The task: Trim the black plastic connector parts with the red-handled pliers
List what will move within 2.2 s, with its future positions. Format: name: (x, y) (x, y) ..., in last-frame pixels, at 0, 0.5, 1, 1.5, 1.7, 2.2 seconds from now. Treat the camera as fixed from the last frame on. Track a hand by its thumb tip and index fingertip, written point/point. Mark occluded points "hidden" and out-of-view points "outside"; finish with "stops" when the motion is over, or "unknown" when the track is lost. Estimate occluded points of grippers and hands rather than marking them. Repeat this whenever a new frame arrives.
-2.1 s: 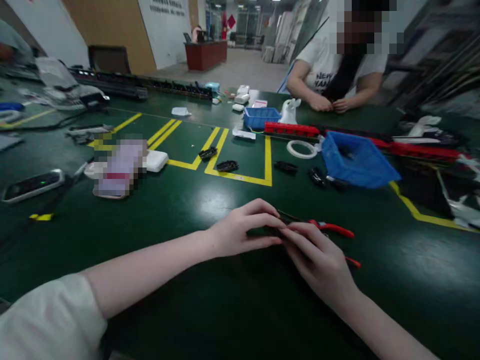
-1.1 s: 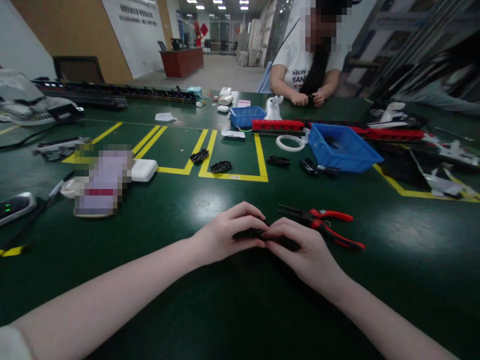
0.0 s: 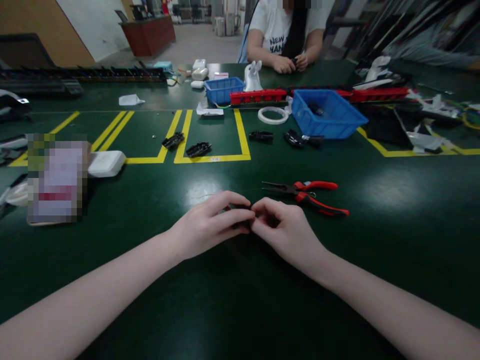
right hand: (252, 218)/(251, 221) (260, 208)/(258, 213) (261, 217)/(254, 221) (258, 216)/(254, 222) (256, 221)/(252, 225) (256, 222)/(252, 222)

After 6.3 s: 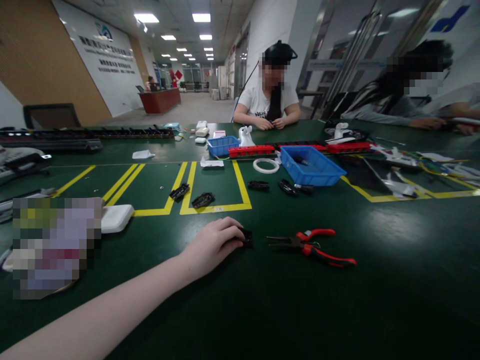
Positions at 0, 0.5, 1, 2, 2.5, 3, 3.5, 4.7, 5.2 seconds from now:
black plastic connector part: (243, 238) (245, 239) (243, 239) (240, 240) (239, 242) (238, 242) (239, 245) (241, 266) (241, 267)
red-handled pliers: (310, 243) (310, 243) (310, 243) (309, 238) (296, 245) (303, 247) (309, 242) (308, 257) (310, 260)
left hand: (239, 242)/(245, 241) (239, 241)/(244, 242) (240, 245)/(243, 245) (242, 251)/(245, 239) (247, 258)/(243, 238) (249, 262)/(242, 236) (248, 260)/(248, 224) (255, 295)/(255, 243) (256, 299)/(256, 244)

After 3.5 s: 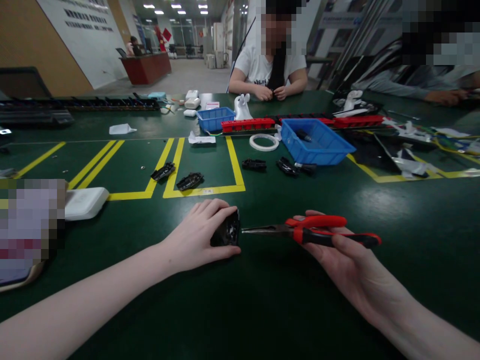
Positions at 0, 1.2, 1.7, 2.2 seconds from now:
black plastic connector part: (228, 231) (228, 256) (228, 257) (226, 259)
red-handled pliers: (308, 230) (307, 251) (310, 254) (309, 255)
left hand: (237, 247)/(239, 208) (242, 287)/(245, 229) (242, 294)/(247, 231) (241, 293)/(251, 228)
right hand: (327, 223)/(310, 213) (322, 274)/(317, 225) (320, 272)/(319, 227) (324, 264)/(319, 228)

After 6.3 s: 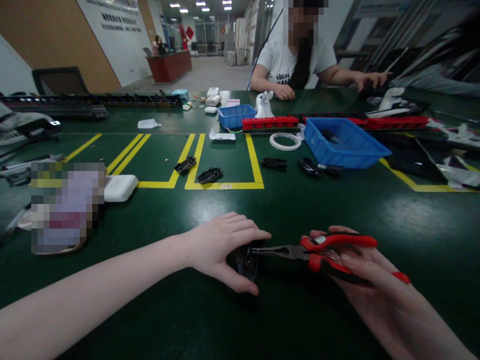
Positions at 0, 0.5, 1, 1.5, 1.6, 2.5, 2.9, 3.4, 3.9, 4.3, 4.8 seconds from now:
left hand: (259, 293)/(272, 238) (258, 295)/(272, 238) (257, 294)/(271, 234) (258, 293)/(269, 236) (259, 293)/(268, 237) (258, 291)/(271, 235) (259, 296)/(271, 240) (259, 292)/(272, 241) (259, 294)/(272, 240) (258, 293)/(279, 241) (258, 290)/(281, 239)
right hand: (338, 245)/(328, 227) (328, 243)/(321, 226) (326, 242)/(319, 223) (327, 239)/(321, 224) (327, 240)/(320, 225) (327, 240)/(320, 224) (327, 239)/(318, 224) (333, 243)/(321, 224) (327, 240)/(320, 225) stops

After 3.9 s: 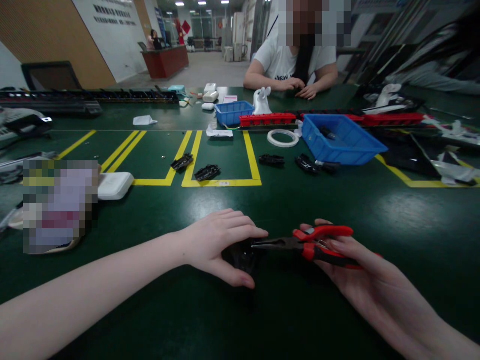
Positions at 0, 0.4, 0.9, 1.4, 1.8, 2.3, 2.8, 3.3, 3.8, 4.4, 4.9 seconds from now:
red-handled pliers: (315, 245) (315, 245) (316, 243) (317, 243) (317, 245) (318, 243) (322, 245) (322, 244) (318, 243) (326, 249) (321, 244)
left hand: (257, 289)/(269, 236) (255, 289)/(276, 237) (255, 286)/(279, 235) (257, 282)/(277, 230) (257, 279)/(276, 232) (257, 280)/(276, 230) (257, 277)/(275, 226) (253, 279)/(272, 216) (253, 280)/(273, 219) (251, 282)/(268, 230) (252, 279)/(270, 226)
right hand: (324, 235)/(317, 221) (322, 234)/(317, 221) (325, 234)/(318, 220) (323, 235)/(318, 219) (325, 236)/(320, 222) (329, 232)/(322, 220) (334, 236)/(327, 219) (334, 237)/(327, 219) (329, 233)/(323, 219) (336, 242)/(332, 220) (331, 235)/(325, 218)

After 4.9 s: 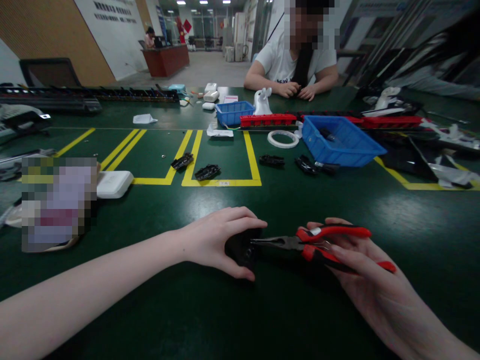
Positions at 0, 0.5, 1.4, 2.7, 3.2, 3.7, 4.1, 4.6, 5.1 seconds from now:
black plastic connector part: (241, 247) (241, 248) (241, 248) (250, 232) (252, 234) (266, 265) (262, 245) (264, 250) (255, 237)
red-handled pliers: (320, 245) (321, 249) (317, 245) (335, 310) (331, 306) stops
left hand: (252, 279)/(270, 226) (251, 283)/(266, 232) (252, 282)/(268, 227) (247, 245)/(269, 233) (245, 238)/(250, 234) (257, 264)/(261, 257) (251, 254)/(251, 252) (257, 262)/(253, 258) (256, 250)/(252, 246)
right hand: (330, 235)/(324, 219) (331, 240)/(327, 221) (332, 234)/(322, 218) outside/(275, 276) unknown

